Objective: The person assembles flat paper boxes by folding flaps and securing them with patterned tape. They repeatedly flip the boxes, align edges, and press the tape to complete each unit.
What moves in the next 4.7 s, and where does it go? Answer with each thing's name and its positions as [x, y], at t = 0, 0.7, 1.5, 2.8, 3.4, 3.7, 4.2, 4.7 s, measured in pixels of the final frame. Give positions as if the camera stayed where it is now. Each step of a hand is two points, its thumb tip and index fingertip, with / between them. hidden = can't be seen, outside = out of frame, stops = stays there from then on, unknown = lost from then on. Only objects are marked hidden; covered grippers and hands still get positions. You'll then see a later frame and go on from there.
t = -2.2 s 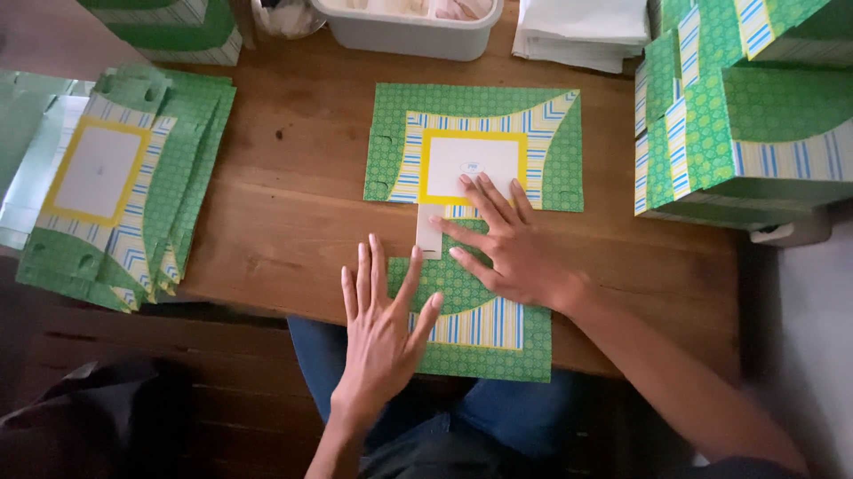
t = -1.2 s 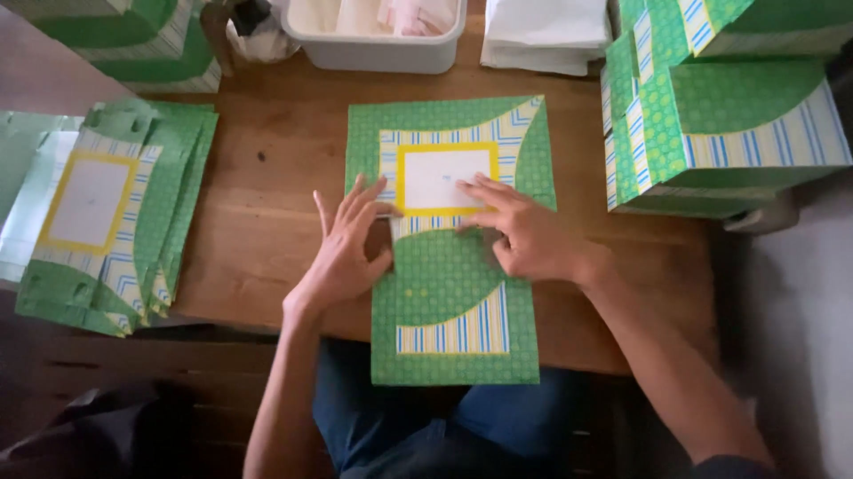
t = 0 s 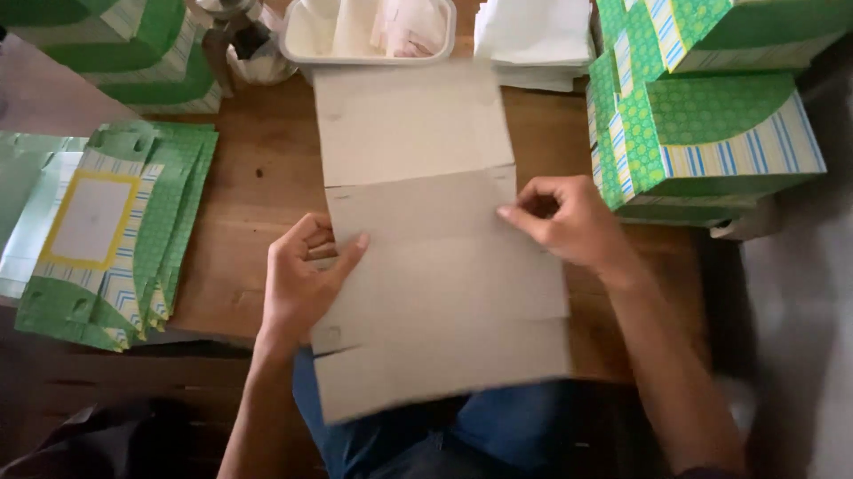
green patterned flat paper box blank: [429, 246] [433, 261] [433, 232] [425, 222] [422, 233] stops
left hand: [366, 238]/[353, 229] [407, 260]/[381, 222] [450, 269]/[468, 203] [456, 247]/[484, 191] [463, 281]/[491, 214] [464, 294]/[485, 206] [464, 288]/[482, 201] [465, 290]/[480, 201]
right hand: [503, 210]/[513, 218] [472, 234]/[478, 218] [532, 219]/[538, 218] [473, 303]/[470, 269] [468, 324]/[470, 285] [460, 302]/[470, 260] [460, 266]/[473, 231] [469, 347]/[478, 301]

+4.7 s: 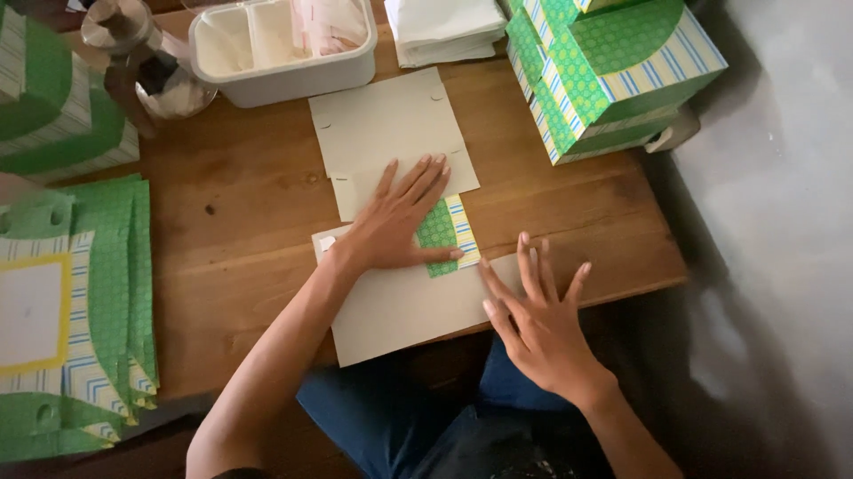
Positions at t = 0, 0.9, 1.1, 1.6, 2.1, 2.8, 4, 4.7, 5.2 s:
green patterned flat paper box blank: [404, 220] [403, 216] [404, 218] [405, 217] [403, 217] [395, 215] [404, 207] [410, 203] [411, 202]
left hand: [462, 257]/[450, 170] [462, 256]/[451, 170] [465, 256]/[451, 171] [463, 257]/[451, 169] [461, 257]/[450, 168] [456, 251]/[440, 138] [419, 308]/[366, 250] [424, 312]/[391, 271] [408, 279]/[380, 248]
right hand: [485, 305]/[479, 261] [450, 217]/[451, 195] [455, 231]/[450, 196] [486, 291]/[477, 252] [451, 232]/[446, 202] [455, 258]/[450, 222] [421, 241]/[415, 203] [411, 258]/[393, 223] [410, 262]/[393, 227]

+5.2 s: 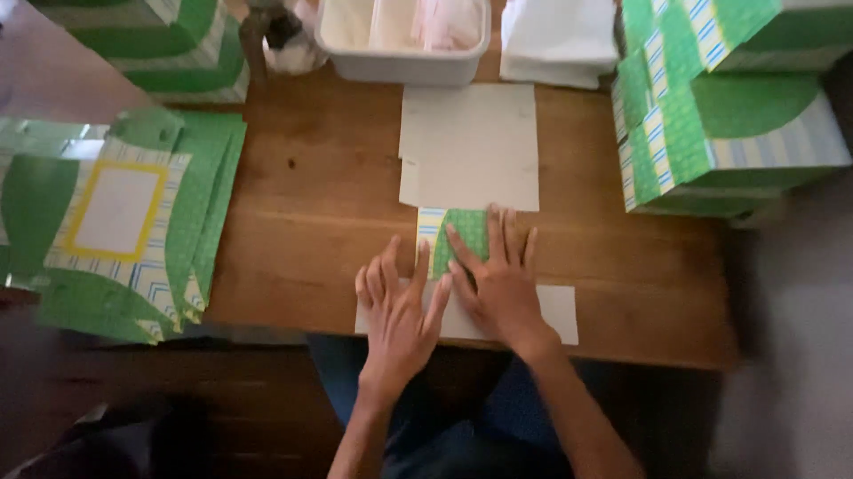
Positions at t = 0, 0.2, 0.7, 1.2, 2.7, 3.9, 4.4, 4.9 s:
green patterned flat paper box blank: [468, 210] [466, 211] [467, 210] [469, 209] [465, 214] [467, 284] [498, 279] [464, 287]
left hand: [445, 283]/[427, 246] [445, 255]/[423, 222] [448, 279]/[424, 240] [443, 309]/[422, 262] [439, 321]/[425, 276] [394, 313]/[411, 303] [355, 328]/[337, 283] [360, 270]/[373, 267]
right hand: [450, 267]/[444, 230] [448, 265]/[441, 230] [450, 264]/[445, 226] [451, 266]/[446, 226] [450, 272]/[441, 235] [525, 286]/[506, 239] [655, 273]/[572, 269] [585, 242]/[588, 256]

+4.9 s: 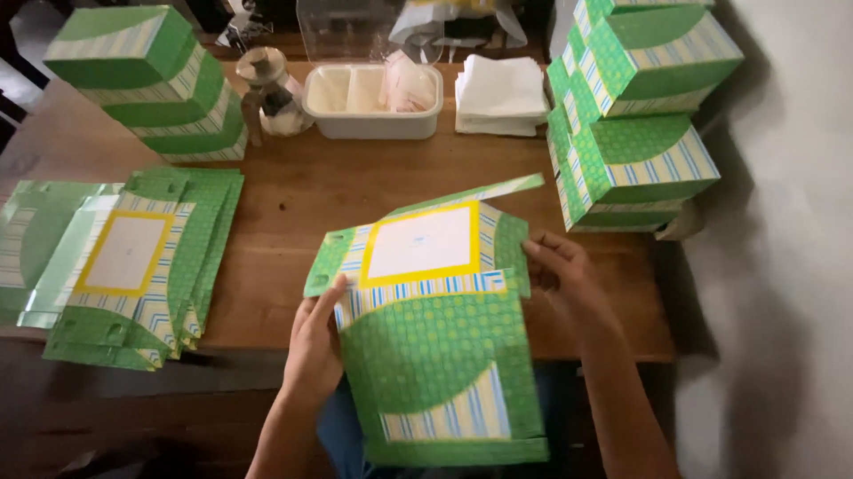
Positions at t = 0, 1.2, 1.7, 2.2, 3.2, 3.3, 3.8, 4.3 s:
left hand: [342, 278]/[354, 278] [464, 247]/[477, 220] [466, 266]/[474, 236] stops
right hand: [525, 248]/[529, 260] [478, 273]/[479, 249] [475, 298]/[475, 273] [474, 279]/[476, 253] [473, 302]/[477, 266] [475, 309]/[478, 269] [475, 264]/[481, 265] [479, 265]/[478, 238]

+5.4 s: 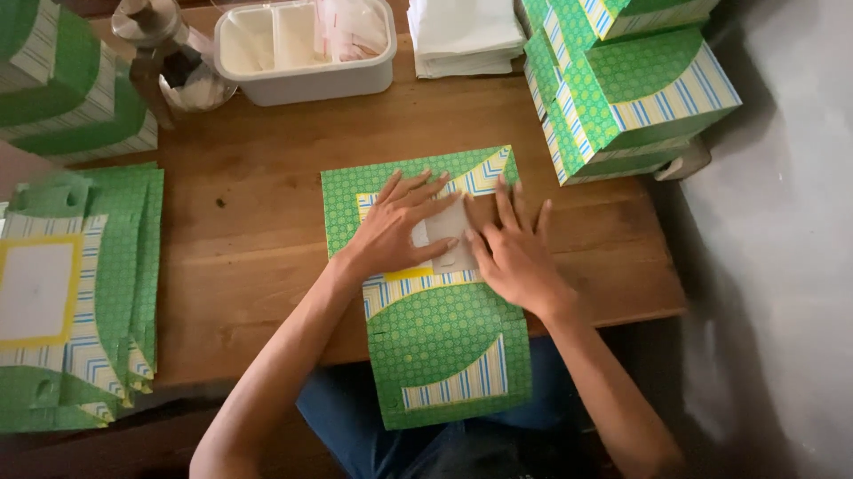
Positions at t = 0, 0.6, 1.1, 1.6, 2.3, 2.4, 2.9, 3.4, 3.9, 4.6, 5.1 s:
left hand: [457, 243]/[461, 201] [441, 231]/[447, 177] [363, 217]/[349, 189] [376, 304]/[326, 275] [456, 312]/[428, 265] [457, 313]/[430, 268] [424, 302]/[395, 268] [403, 243]/[380, 212] [416, 296]/[391, 262] [408, 260]/[387, 232] [412, 267]/[387, 234]
right hand: [465, 236]/[473, 230] [468, 274]/[464, 238] [425, 223]/[413, 182] [425, 219]/[412, 181] [427, 208]/[410, 172] [420, 219]/[401, 184] [416, 234]/[392, 212] stops

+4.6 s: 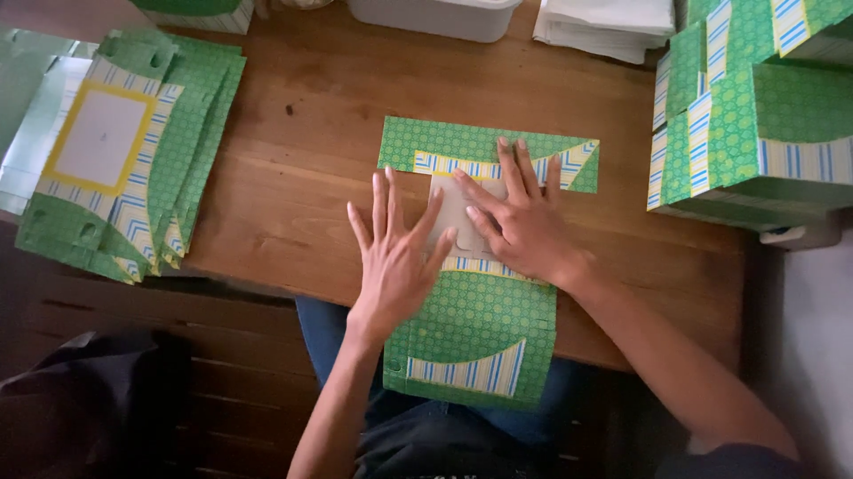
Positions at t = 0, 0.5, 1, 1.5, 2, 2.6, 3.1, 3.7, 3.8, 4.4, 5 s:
green patterned flat paper box blank: [480, 262] [479, 261] [481, 264] [479, 264] [486, 270] [423, 233] [138, 58] [459, 196] [454, 195] [442, 179] [426, 181]
left hand: [454, 233]/[443, 196] [456, 242]/[442, 199] [451, 291]/[437, 242] [466, 234]/[447, 177] [452, 252]/[439, 198] [361, 201]/[351, 203] [92, 77]/outside [504, 330]/[523, 228] [505, 276]/[511, 185] [502, 243]/[516, 111] [496, 252]/[520, 147]
right hand: [470, 211]/[454, 174] [471, 209]/[457, 174] [472, 210]/[455, 177] [472, 210]/[476, 164] [520, 201]/[518, 164] [543, 203]/[557, 139] [556, 176]/[555, 145] [594, 126]/[581, 130] [593, 130]/[579, 131] [558, 153]/[555, 130] [509, 298]/[523, 250]

